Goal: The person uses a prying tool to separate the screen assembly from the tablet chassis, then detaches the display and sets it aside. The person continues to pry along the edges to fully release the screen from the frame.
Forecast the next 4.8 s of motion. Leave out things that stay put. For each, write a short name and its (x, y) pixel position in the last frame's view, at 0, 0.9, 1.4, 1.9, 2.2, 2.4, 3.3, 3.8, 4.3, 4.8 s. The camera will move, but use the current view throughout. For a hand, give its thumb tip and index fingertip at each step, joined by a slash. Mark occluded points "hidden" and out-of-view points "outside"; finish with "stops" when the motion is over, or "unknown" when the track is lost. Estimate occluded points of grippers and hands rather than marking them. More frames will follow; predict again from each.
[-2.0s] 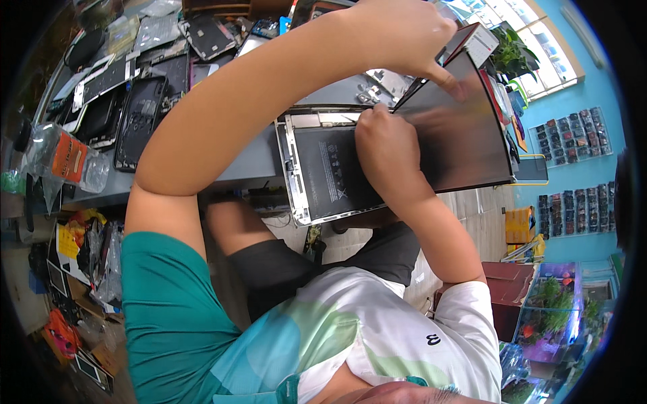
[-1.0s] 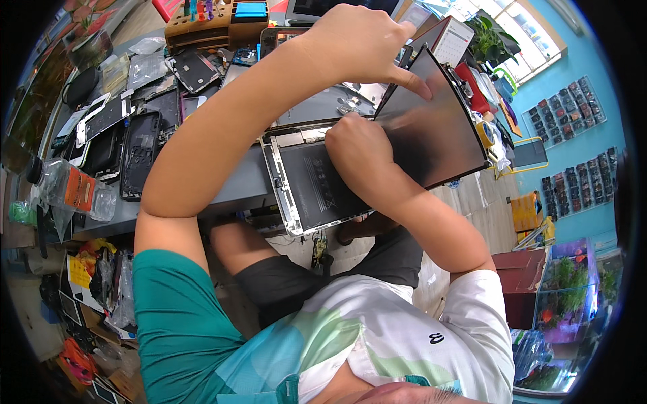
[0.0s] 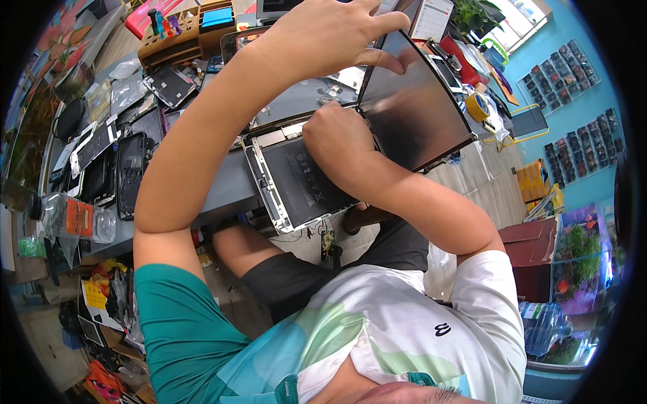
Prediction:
black LCD display panel: (412, 103) (413, 106) (416, 100) (435, 85) (454, 87) (466, 77) (443, 48) (427, 41) (405, 35) (396, 41)
glass touchscreen with black frame: (288, 79) (291, 81) (289, 81) (312, 71) (317, 69) (317, 68) (345, 61) (344, 56) (345, 54) (349, 52)
small black screwdriver (prying tool): hidden (449, 179) (451, 166) (460, 174) (479, 168) hidden hidden hidden hidden hidden
left hand: (397, 67)/(397, 21) (397, 68)/(398, 15) (383, 63)/(396, 7) (370, 77)/outside (365, 63)/(382, 1) (348, 54)/outside (345, 53)/(370, 4) (341, 52)/(366, 5) (345, 52)/(372, 7) (352, 53)/(380, 8)
right hand: (320, 135)/(323, 136) (417, 142)/(464, 112) (425, 130)/(464, 98) (441, 138)/(466, 108) (476, 145)/(484, 115) (488, 124)/(482, 89) (444, 60)/(426, 39) (435, 56)/(415, 34) (412, 50)/(392, 29) (404, 59)/(389, 32)

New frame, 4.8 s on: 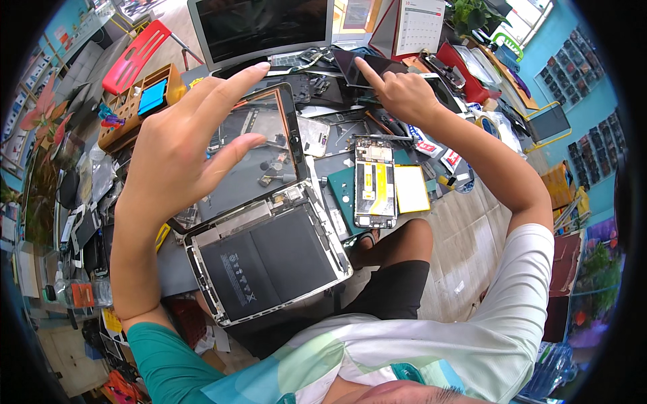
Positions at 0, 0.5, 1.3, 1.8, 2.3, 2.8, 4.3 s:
black LCD display panel: (366, 69) (362, 73) (366, 83) stops
glass touchscreen with black frame: (238, 154) (225, 165) (217, 175) (222, 162) (224, 167) (223, 161) (223, 176)
small black screwdriver (prying tool): hidden hidden (404, 201) (366, 205) (309, 199) (314, 204) (329, 204)
left hand: (256, 141)/(269, 67) (245, 133)/(250, 65) (150, 130)/(143, 92) (101, 141)/(120, 111) (99, 154)/(140, 130) (107, 145)/(144, 126) (113, 138)/(151, 120)
right hand: (383, 87)/(358, 57) (380, 96)/(368, 56) (403, 203)/(389, 171) (353, 215)/(342, 184) (313, 197)/(299, 189) (320, 193)/(316, 187) (314, 208)/(297, 194)

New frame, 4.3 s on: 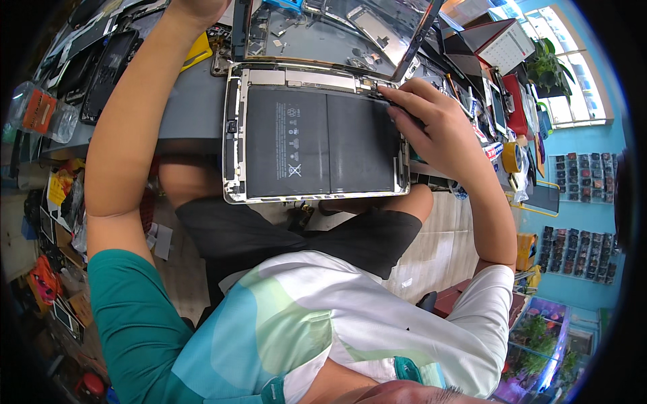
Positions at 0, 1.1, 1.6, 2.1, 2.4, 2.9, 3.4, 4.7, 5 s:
small black screwdriver (prying tool): (412, 118) (404, 122) (405, 121) (400, 124) stops
right hand: (395, 114)/(384, 93) (391, 119)/(381, 96) (392, 117)/(383, 94) (389, 119)/(378, 92) (384, 122)/(378, 94) stops

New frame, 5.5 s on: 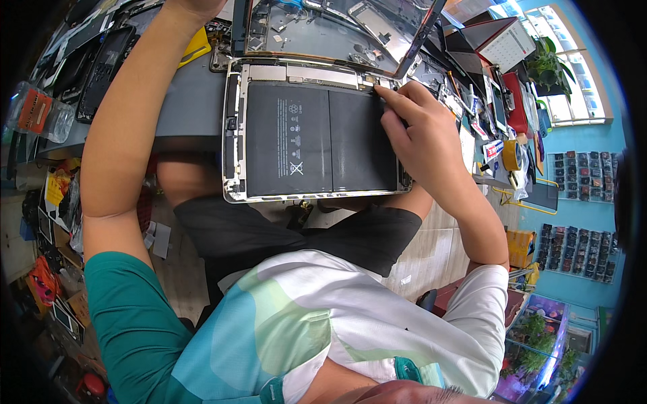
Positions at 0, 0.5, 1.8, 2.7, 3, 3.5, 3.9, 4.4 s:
small black screwdriver (prying tool): (401, 120) (406, 118) (410, 129) (424, 121) (419, 102) (399, 80) (381, 79) (376, 76)
right hand: (386, 113)/(380, 91) (391, 110)/(382, 91) (392, 120)/(383, 95) (399, 121)/(394, 96) (397, 101)/(400, 89) (380, 90)/(388, 85) (374, 85)/(390, 85) (372, 86)/(389, 86)

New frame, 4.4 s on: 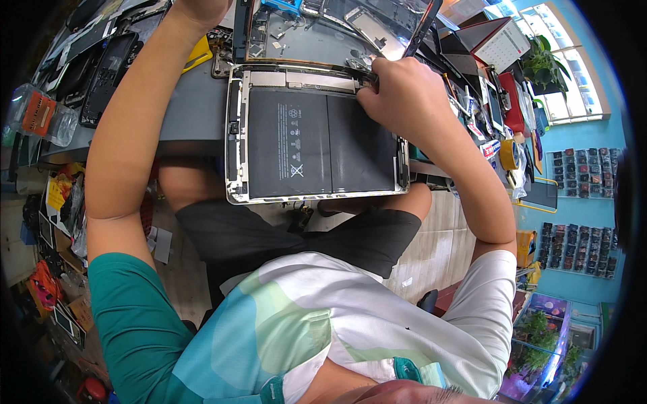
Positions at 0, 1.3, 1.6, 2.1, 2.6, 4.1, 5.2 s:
small black screwdriver (prying tool): (373, 81) (389, 119) (388, 118) (399, 107) (379, 95) (364, 98) (361, 92)
right hand: (369, 90)/(386, 90) (396, 106)/(396, 100) (395, 107)/(397, 101) (392, 106)/(395, 94) (383, 96)/(382, 86) (373, 96)/(373, 87) (372, 92)/(368, 83)

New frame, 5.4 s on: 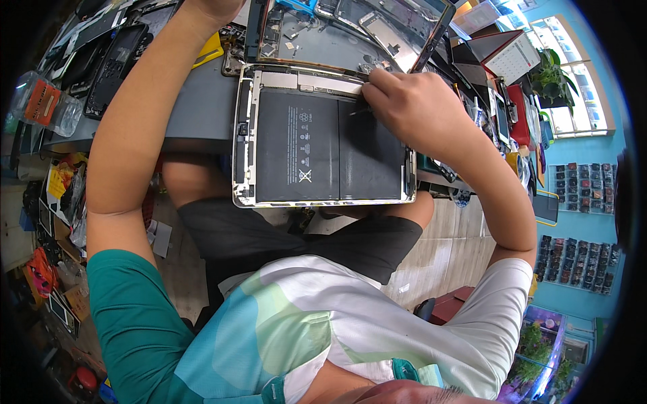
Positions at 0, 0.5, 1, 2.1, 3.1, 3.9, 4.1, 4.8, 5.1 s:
glass touchscreen with black frame: (349, 30) (349, 29) (341, 35) (337, 33) (328, 17) outside outside (343, 4) (332, 10)
small black screwdriver (prying tool): (364, 110) (365, 110) (384, 185) (369, 172) (368, 169) (358, 168) (362, 169) (433, 231) (406, 227)
right hand: (381, 105)/(382, 98) (379, 105)/(382, 99) (374, 169)/(376, 143) (357, 156)/(373, 143) (359, 158)/(373, 145) (350, 161)/(370, 144) (353, 163)/(370, 140) (427, 212)/(424, 219) (400, 214)/(401, 221)

